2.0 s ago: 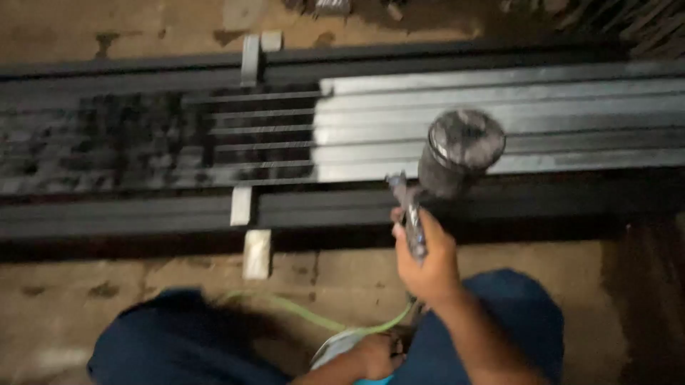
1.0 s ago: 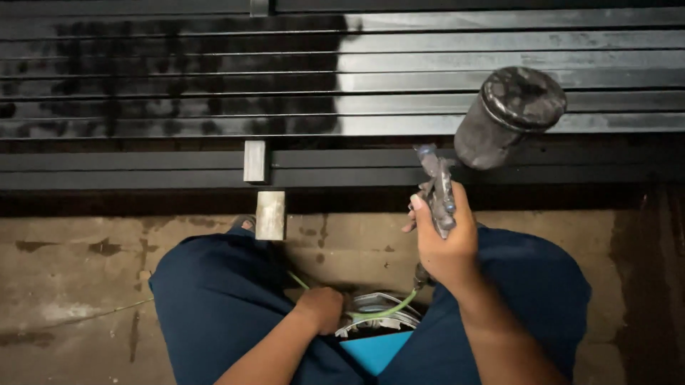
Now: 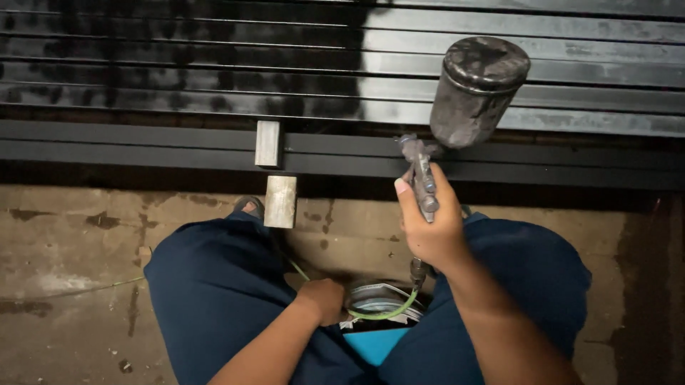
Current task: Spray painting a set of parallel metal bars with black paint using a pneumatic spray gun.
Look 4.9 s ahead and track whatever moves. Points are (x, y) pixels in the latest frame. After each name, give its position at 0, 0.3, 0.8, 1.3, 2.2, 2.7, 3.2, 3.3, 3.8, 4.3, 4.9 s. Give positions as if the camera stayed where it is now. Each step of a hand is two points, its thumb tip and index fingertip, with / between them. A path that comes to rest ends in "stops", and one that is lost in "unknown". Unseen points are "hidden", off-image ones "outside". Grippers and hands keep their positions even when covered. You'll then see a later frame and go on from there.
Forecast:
metal spray gun with paint cup: (430, 153) (412, 154) (405, 153) (432, 154) (434, 154) (451, 156) (407, 150) (400, 147) (411, 138) (439, 137) (448, 139)
left hand: (352, 319)/(339, 311) (350, 321)/(334, 311) (349, 325)/(333, 310) (352, 318)/(335, 307) (351, 317)/(335, 307) (355, 318)/(340, 306) (339, 316)/(332, 308) (347, 317)/(331, 309) (335, 305)/(330, 306) stops
right hand: (401, 182)/(405, 187) (386, 186)/(389, 191) (381, 184)/(384, 192) (406, 185)/(410, 191) (407, 183)/(410, 188) (424, 183)/(427, 188) (387, 182)/(390, 188) (380, 181)/(383, 189) (390, 166)/(385, 171) (417, 165)/(413, 169) (424, 166)/(421, 170)

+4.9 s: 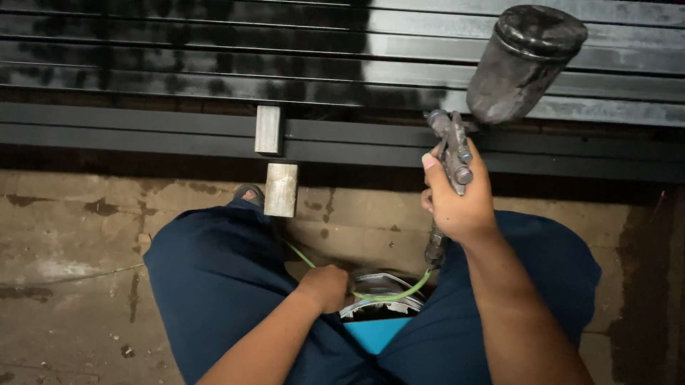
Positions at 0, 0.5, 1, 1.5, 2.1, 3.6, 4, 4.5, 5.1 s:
metal spray gun with paint cup: (457, 127) (473, 136) (473, 138) (448, 141) (436, 127) (415, 116) (443, 116) (521, 117) (509, 139)
left hand: (340, 297)/(337, 298) (339, 299)/(334, 301) (346, 300)/(337, 296) (343, 301)/(336, 300) (336, 296)/(333, 297) (335, 297)/(330, 299) (337, 293)/(334, 296) (361, 292)/(352, 289) (365, 298)/(345, 291)
right hand: (432, 155)/(428, 159) (446, 163)/(442, 166) (446, 168)/(442, 170) (422, 174)/(420, 176) (413, 158)/(411, 161) (391, 151)/(386, 148) (418, 147)/(413, 145) (487, 134)/(475, 130) (481, 163)/(499, 128)

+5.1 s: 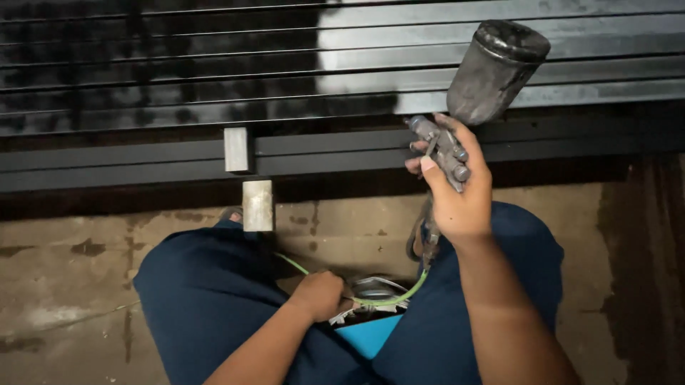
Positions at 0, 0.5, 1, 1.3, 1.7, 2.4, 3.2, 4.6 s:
metal spray gun with paint cup: (447, 130) (424, 129) (387, 126) (375, 126) (403, 118) (419, 105) (428, 84) (361, 79)
green air hose: (363, 302) (361, 302) (355, 301) (354, 303) (356, 298) (359, 293) (365, 289) (353, 287)
left hand: (353, 303)/(334, 299) (354, 305)/(345, 301) (350, 305)/(343, 302) (346, 306)/(331, 302) (349, 305)/(331, 300) (353, 298)/(333, 299) (361, 294)/(355, 289) (357, 293)/(352, 288)
right hand: (427, 155)/(438, 121) (409, 148)/(411, 116) (373, 145)/(372, 110) (361, 147)/(360, 110) (391, 143)/(396, 105) (407, 126)/(411, 88) (408, 103)/(425, 65) (345, 96)/(338, 55)

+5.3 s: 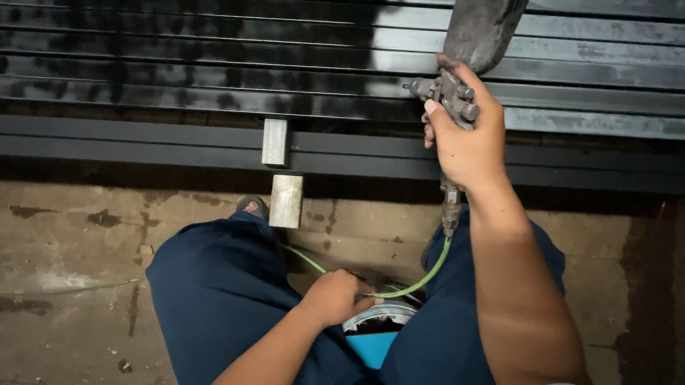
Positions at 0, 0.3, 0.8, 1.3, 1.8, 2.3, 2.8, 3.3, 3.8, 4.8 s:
metal spray gun with paint cup: (454, 87) (475, 90) (475, 92) (436, 89) (441, 93) (480, 97) (493, 99) (456, 96) stops
left hand: (380, 302)/(372, 292) (382, 301)/(373, 293) (383, 303)/(375, 295) (379, 304)/(370, 297) (378, 305)/(371, 296) (384, 305)/(373, 295) (382, 307)/(372, 294) (377, 308)/(371, 294) (376, 308)/(370, 296) (381, 308)/(343, 307)
right hand: (432, 102)/(436, 61) (452, 104)/(458, 62) (451, 108)/(469, 69) (412, 105)/(413, 61) (419, 108)/(418, 66) (455, 112)/(460, 72) (468, 115)/(474, 76) (434, 112)/(434, 69) (427, 114)/(429, 72) (431, 110)/(431, 65)

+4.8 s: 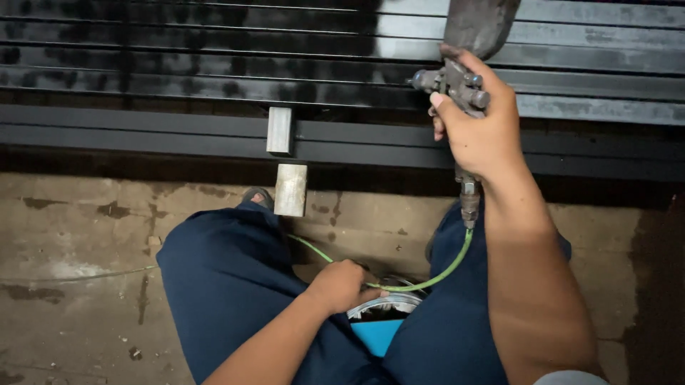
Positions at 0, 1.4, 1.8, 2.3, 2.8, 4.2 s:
metal spray gun with paint cup: (458, 78) (440, 83) (485, 78) (501, 68) (495, 58) (488, 48)
left hand: (387, 295)/(349, 294) (386, 296)/(349, 295) (387, 294)/(375, 285) (387, 288)/(379, 278) stops
right hand: (438, 94)/(439, 48) (418, 100)/(414, 56) (462, 96)/(469, 53) (476, 83)/(487, 40) (471, 73)/(495, 33) (463, 62)/(470, 17)

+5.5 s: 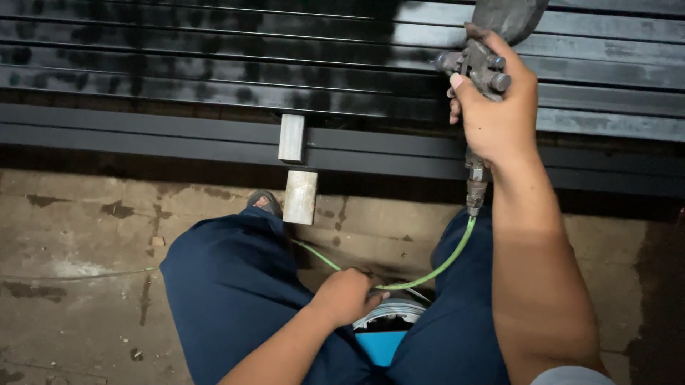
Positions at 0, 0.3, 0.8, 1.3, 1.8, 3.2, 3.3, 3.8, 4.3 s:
metal spray gun with paint cup: (482, 59) (501, 60) (519, 61) (469, 55) (466, 56) (455, 64) (460, 64) (490, 67) (518, 72)
left hand: (386, 296)/(372, 292) (387, 295)/(375, 289) (388, 294)/(385, 280) (383, 295)/(377, 287) (384, 296)/(375, 288) (383, 297)/(372, 294) (382, 297)/(375, 290) (384, 296)/(377, 288) (386, 295)/(379, 285)
right hand: (458, 74)/(464, 29) (475, 75)/(485, 29) (491, 75)/(504, 32) (446, 71)/(449, 22) (441, 72)/(448, 25) (433, 82)/(435, 37) (438, 82)/(442, 35) (465, 84)/(472, 37) (489, 86)/(507, 44)

